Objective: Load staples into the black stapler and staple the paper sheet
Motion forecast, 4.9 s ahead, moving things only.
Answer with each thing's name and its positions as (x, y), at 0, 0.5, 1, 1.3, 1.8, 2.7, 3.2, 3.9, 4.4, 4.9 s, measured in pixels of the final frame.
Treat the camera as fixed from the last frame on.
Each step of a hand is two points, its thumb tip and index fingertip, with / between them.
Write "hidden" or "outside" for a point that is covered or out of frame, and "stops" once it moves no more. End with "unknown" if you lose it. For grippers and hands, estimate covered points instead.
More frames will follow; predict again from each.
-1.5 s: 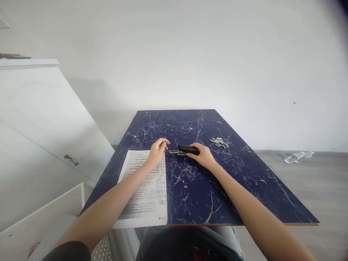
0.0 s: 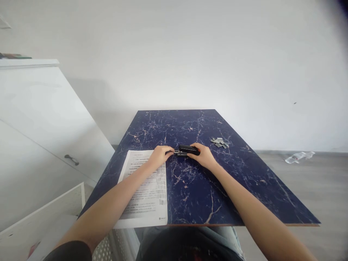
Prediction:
printed paper sheets: (143, 188) (143, 188) (143, 188) (143, 188) (143, 188) (143, 187) (143, 186) (152, 171) (166, 149) (169, 144)
left hand: (174, 153)/(176, 152) (172, 149)/(172, 149) (171, 149)/(172, 148) (172, 151)/(173, 148) (176, 154)/(174, 149) (161, 150)/(161, 148) (153, 152)/(154, 151) (150, 133)/(151, 133) (153, 132)/(143, 123) (158, 136)/(159, 132)
right hand: (189, 154)/(190, 149) (191, 151)/(192, 146) (192, 155)/(194, 148) (192, 155)/(194, 149) (192, 155)/(193, 148) (191, 156)/(192, 149) (193, 154)/(193, 150) (179, 161)/(178, 156) (187, 154)/(184, 156) (190, 150)/(188, 149)

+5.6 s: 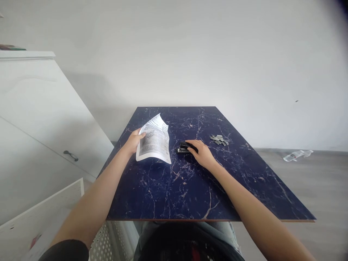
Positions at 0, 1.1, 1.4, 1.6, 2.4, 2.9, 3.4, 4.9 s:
printed paper sheets: (154, 140) (161, 140) (162, 140) stops
left hand: (148, 133)/(148, 128) (154, 138)/(157, 132) (155, 137)/(158, 132) (156, 137)/(159, 133) stops
right hand: (190, 148)/(185, 142) (189, 151)/(184, 142) (189, 150)/(183, 140) (189, 150)/(182, 141) (189, 149)/(181, 142) (182, 129)/(184, 130) (177, 133)/(180, 132) (177, 138)/(179, 136)

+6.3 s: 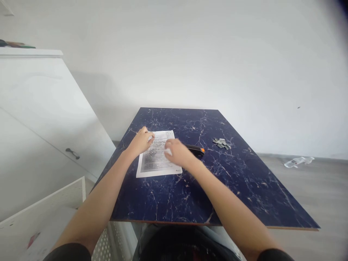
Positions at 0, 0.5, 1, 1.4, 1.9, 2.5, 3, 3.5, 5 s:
printed paper sheets: (159, 154) (145, 172) (142, 177) (147, 175) stops
left hand: (154, 139)/(155, 139) (166, 160)/(166, 160) unknown
right hand: (168, 152)/(166, 148) (142, 199)/(147, 174) (140, 207)/(144, 178) (186, 158)/(183, 158) (198, 151)/(197, 149) (198, 140)/(193, 143) (198, 142)/(194, 143) (201, 142)/(197, 141) (201, 140)/(202, 145)

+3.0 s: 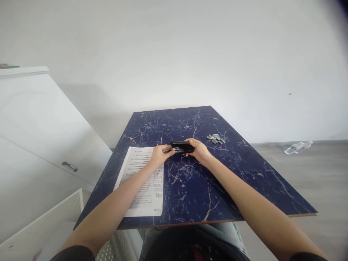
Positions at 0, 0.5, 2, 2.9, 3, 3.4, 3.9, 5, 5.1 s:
black stapler: (182, 147) (185, 147) (188, 148) (182, 144) (182, 143) (181, 143) (189, 143) (183, 154) (183, 154)
left hand: (176, 152)/(174, 149) (175, 151)/(174, 148) (175, 154)/(176, 150) (162, 141)/(169, 142) (162, 141)/(169, 141) (164, 143)/(169, 140) (163, 141)/(165, 142) (170, 145)/(170, 141) (173, 147)/(172, 143)
right hand: (189, 141)/(186, 143) (192, 141)/(189, 140) (191, 139)/(193, 144) (185, 151)/(185, 145) (184, 151)/(186, 146) (184, 152)/(184, 147) (195, 135)/(197, 142) (184, 159)/(186, 151) (182, 155)/(184, 148)

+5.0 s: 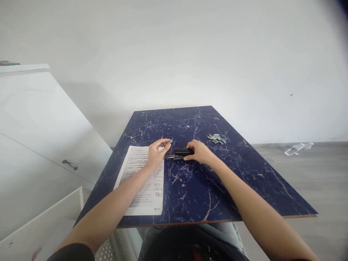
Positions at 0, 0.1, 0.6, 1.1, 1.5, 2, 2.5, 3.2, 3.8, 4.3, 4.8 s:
black stapler: (184, 154) (183, 154) (184, 154) (184, 154) (184, 154) (185, 153) (185, 150) (185, 149) (184, 149) (191, 146) (231, 159)
single silver staple strip: (170, 141) (172, 143) (180, 147) (214, 135) hidden hidden hidden hidden hidden hidden hidden
left hand: (171, 144)/(171, 141) (173, 147)/(173, 142) (180, 152)/(180, 148) (166, 146)/(167, 146) (165, 148)/(163, 156) (167, 150)/(167, 154) (170, 151)/(170, 148) (174, 156)/(173, 151) (168, 145)/(169, 147) (169, 148)/(170, 149) (170, 149)/(172, 150)
right hand: (185, 158)/(187, 151) (182, 155)/(185, 148) (183, 147)/(182, 147) (215, 134)/(215, 135) (215, 134)/(215, 134) (188, 158)/(186, 152) (188, 154)/(189, 150) (187, 153)/(190, 150) (184, 154)/(183, 143) (190, 150)/(190, 146) (228, 159)/(229, 155)

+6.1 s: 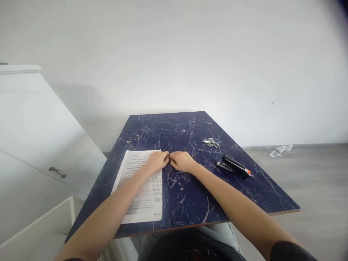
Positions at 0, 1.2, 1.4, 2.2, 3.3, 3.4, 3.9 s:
pile of staple strips: (211, 143) (207, 139) (203, 138) (153, 137) (145, 141) stops
right hand: (172, 160)/(172, 161) (207, 138)/(206, 137) (203, 137)/(200, 135) (153, 135)/(150, 134) (148, 141)/(151, 143) (147, 141)/(149, 143) (184, 142)/(185, 143)

